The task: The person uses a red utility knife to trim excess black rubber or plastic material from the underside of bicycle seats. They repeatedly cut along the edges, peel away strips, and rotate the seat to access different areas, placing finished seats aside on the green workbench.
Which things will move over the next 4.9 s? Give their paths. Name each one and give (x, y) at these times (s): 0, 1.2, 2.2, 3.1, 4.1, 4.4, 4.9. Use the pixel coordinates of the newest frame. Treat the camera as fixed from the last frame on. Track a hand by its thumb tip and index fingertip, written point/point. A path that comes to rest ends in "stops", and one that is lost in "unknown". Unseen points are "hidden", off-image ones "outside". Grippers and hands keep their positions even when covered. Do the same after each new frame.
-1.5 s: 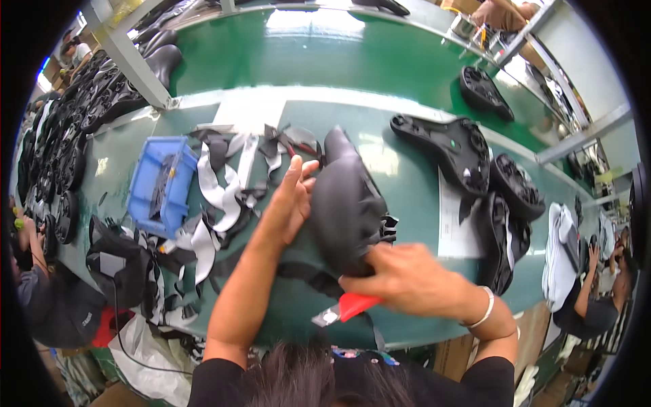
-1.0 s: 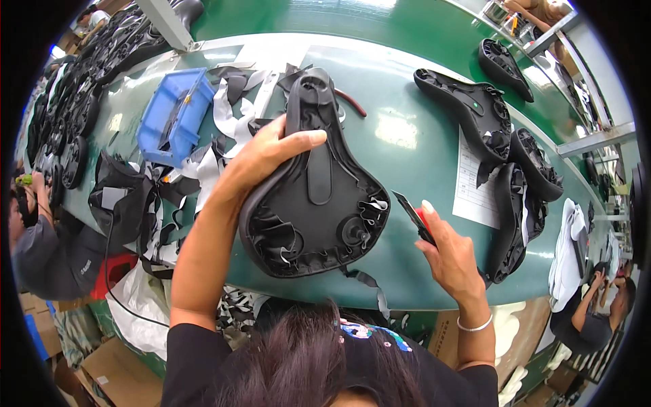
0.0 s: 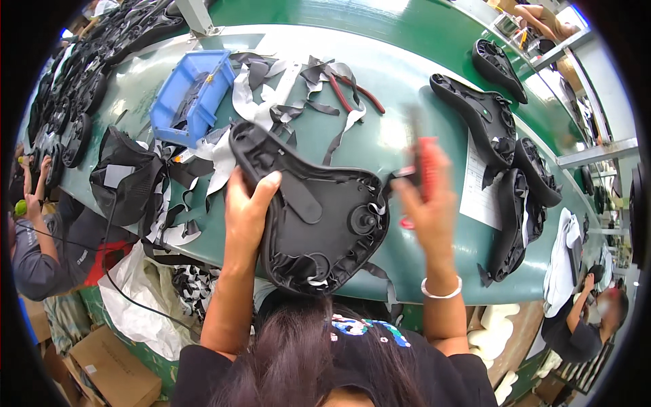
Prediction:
red utility knife: (423, 165) (390, 226) (431, 222) (417, 245) (494, 172) (437, 49) (428, 48)
black bicycle seat: (313, 216) (330, 203) (360, 239) (373, 204) (305, 90) outside outside
black bicycle seat with green sticker: (496, 67) (496, 67) (496, 67) (496, 67) (496, 67) (496, 67) (378, 12)
black and gray trim strip: (392, 181) (289, 108) (174, 142) hidden hidden hidden hidden
curved white trim scrap: hidden hidden hidden (429, 213) (466, 186) (425, 159) (424, 161)
left hand: (276, 176)/(257, 161) (295, 107)/(301, 128) (121, 116)/(131, 135) (379, 236)/(345, 184) (257, 71)/(275, 71) (403, 164)/(401, 157) (369, 104)/(387, 116)
right hand: (408, 183)/(433, 145) (394, 249)/(403, 213) (446, 240)/(432, 206) (409, 267)/(429, 236) (480, 179)/(490, 169) (424, 53)/(428, 45) (415, 49)/(417, 50)

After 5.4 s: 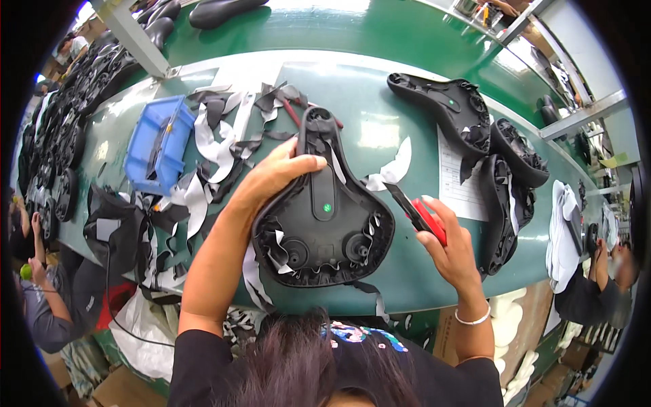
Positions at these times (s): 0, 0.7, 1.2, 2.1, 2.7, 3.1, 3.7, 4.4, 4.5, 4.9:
red utility knife: (420, 215) (417, 271) (389, 193) (381, 211) (397, 204) (428, 239) (404, 250) (501, 176) (454, 196) (502, 196)
black bicycle seat with green sticker: (323, 214) (306, 253) (311, 274) (310, 238) (340, 261) (358, 264) (349, 229) (301, 253) (314, 240) (311, 239)
black and gray trim strip: hidden hidden (360, 216) (337, 166) (209, 207) (281, 174) (281, 159) stops
black and gray trim scrap: hidden hidden hidden hidden hidden (408, 241) (394, 214) (356, 242) (369, 234) (478, 182)
left hand: (324, 160)/(328, 149) (279, 202)/(267, 185) (333, 230)/(320, 199) (332, 166)/(324, 160) (161, 212)/(211, 240) (279, 207)/(272, 194) (351, 245)/(311, 200) (273, 248)/(280, 213) (282, 236)/(289, 206) (268, 234)/(280, 205)
right hand: (410, 233)/(418, 203) (402, 282)/(420, 248) (374, 221)/(386, 182) (391, 238)/(391, 204) (418, 216)/(394, 195) (438, 257)/(429, 223) (401, 265)/(413, 234) (472, 190)/(484, 176) (435, 211)/(447, 187) (470, 202)/(476, 195)

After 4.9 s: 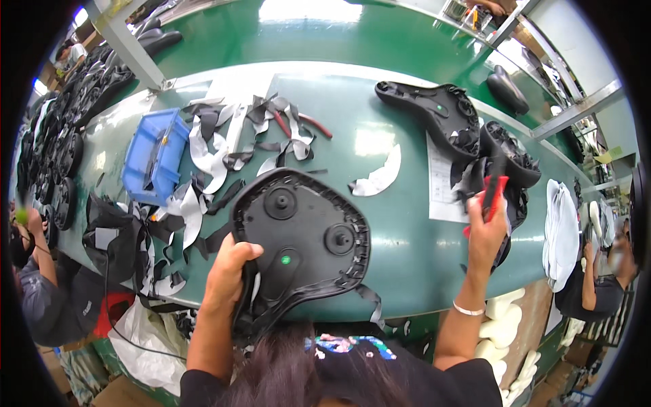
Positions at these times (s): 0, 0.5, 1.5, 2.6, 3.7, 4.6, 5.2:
red utility knife: (491, 195) (452, 163) (375, 259) (375, 237) (369, 232) (395, 236) (407, 302)
black bicycle seat with green sticker: (297, 244) (294, 6) hidden hidden hidden hidden hidden
black bicycle seat with green sticker: (437, 112) (432, 109) (301, 234) (305, 267) (300, 233) (344, 283) (344, 277)
black and gray trim strip: hidden hidden hidden (326, 209) (287, 162) (353, 242) (175, 142)
left hand: (258, 241)/(269, 213) (343, 164)/(355, 166) (280, 185)/(279, 179) (342, 214)/(322, 226) (273, 150)/(292, 161) (358, 240)/(350, 234) (159, 144)/(163, 139)
right hand: (459, 203)/(465, 196) (440, 161)/(441, 154) (377, 283)/(383, 246) (389, 256)/(374, 226) (385, 254)/(373, 225) (422, 252)/(398, 227) (409, 315)/(423, 284)

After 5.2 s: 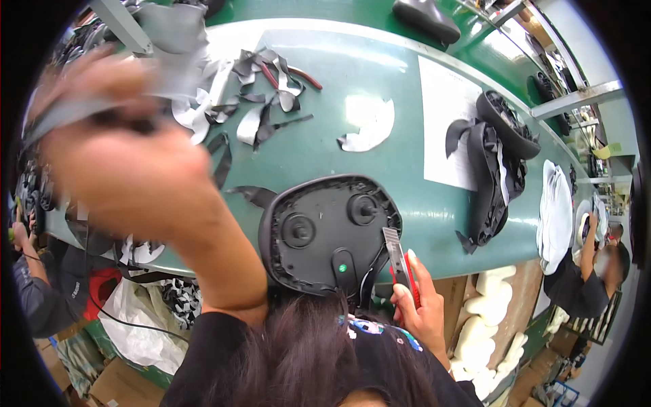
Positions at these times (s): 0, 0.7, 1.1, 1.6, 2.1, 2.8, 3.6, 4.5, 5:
red utility knife: (401, 270) (459, 100) (420, 22) (336, 250) (397, 182) (373, 151) (396, 206) (397, 225) (363, 218)
black bicycle seat with green sticker: (334, 239) outside outside outside hidden hidden hidden hidden hidden
black bicycle seat with green sticker: (427, 17) (427, 17) outside (311, 113) (296, 164) (275, 210) (282, 229) (272, 228) (253, 224)
black and gray trim strip: hidden hidden hidden hidden hidden (349, 165) (326, 201) (335, 181) (336, 182)
left hand: (136, 73)/(141, 69) (334, 202)/(342, 188) (339, 136)/(343, 138) (286, 102)/(305, 101) (306, 120)/(309, 113) (246, 183)/(230, 161) (326, 195)/(316, 195) (338, 189)/(319, 185) (338, 172)/(325, 184)
right hand: (403, 284)/(418, 251) (437, 103)/(447, 90) (411, 13)/(418, 15) (358, 247)/(341, 228) (405, 209)/(394, 172) (366, 178)/(383, 134) (390, 219)/(396, 181) (393, 242)/(392, 202) (370, 246)/(370, 205)

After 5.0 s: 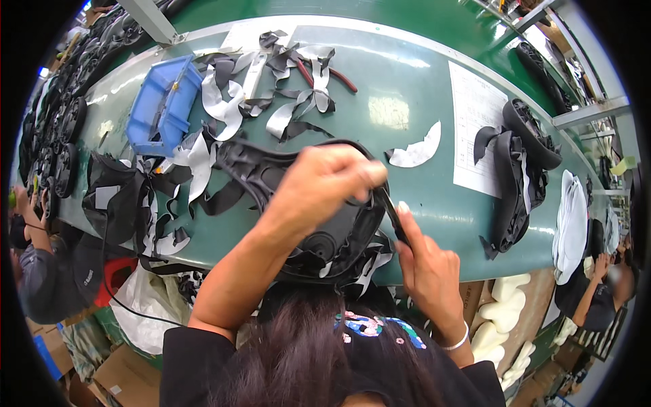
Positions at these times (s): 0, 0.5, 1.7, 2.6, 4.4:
red utility knife: (395, 219) (392, 176) (401, 171) (387, 171) (469, 148)
black bicycle seat with green sticker: (320, 224) (325, 199) (355, 221) (355, 242) (317, 162)
black and gray trim strip: (374, 183) (364, 129) (254, 159) (320, 185) hidden
left hand: (377, 173)/(363, 184) (363, 114)/(355, 134) (239, 126)/(273, 179) (321, 184)/(314, 192) (268, 157)/(285, 143)
right hand: (400, 246)/(403, 207) (401, 205)/(402, 168) (427, 183)/(400, 158) (412, 185)/(378, 154) (451, 159)/(465, 146)

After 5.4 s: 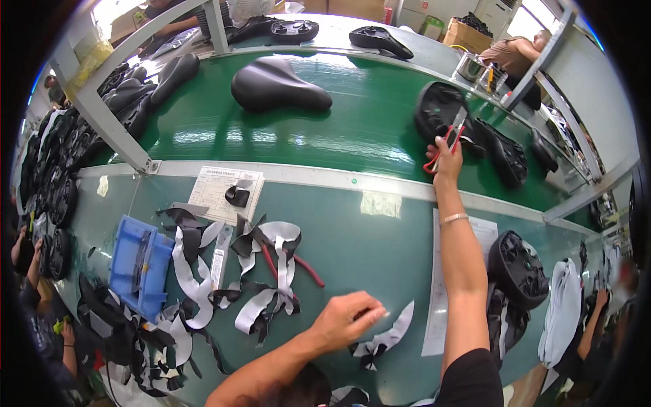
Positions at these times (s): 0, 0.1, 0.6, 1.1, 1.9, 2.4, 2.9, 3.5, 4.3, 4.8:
red utility knife: (449, 142) (443, 168) (403, 360) (377, 387) (206, 387) (198, 375) (207, 377) (210, 387) (208, 389) (200, 383)
black bicycle seat with green sticker: (442, 114) (418, 131) (316, 376) (304, 383) (286, 394) stops
red-handled pliers: (285, 259) (285, 259) (285, 259) (285, 259) (285, 259) (307, 261) (294, 357) (253, 383) (246, 384) (232, 383)
left hand: (379, 309)/(378, 307) (365, 291)/(373, 285) (311, 338)/(315, 312) (300, 355)/(300, 323) (191, 379)/(221, 373) (196, 369)/(212, 361) (208, 380)/(221, 364) (217, 401)/(225, 384) (215, 405)/(223, 389) (196, 384)/(213, 377)
right hand: (440, 138)/(445, 136) (438, 163)/(440, 160) (393, 378)/(403, 349) (384, 398)/(385, 385) (279, 300)/(291, 289) (324, 266)/(319, 264) (287, 370)/(295, 355) (271, 393)/(273, 383) (267, 395)/(274, 391) (240, 399)/(258, 392)

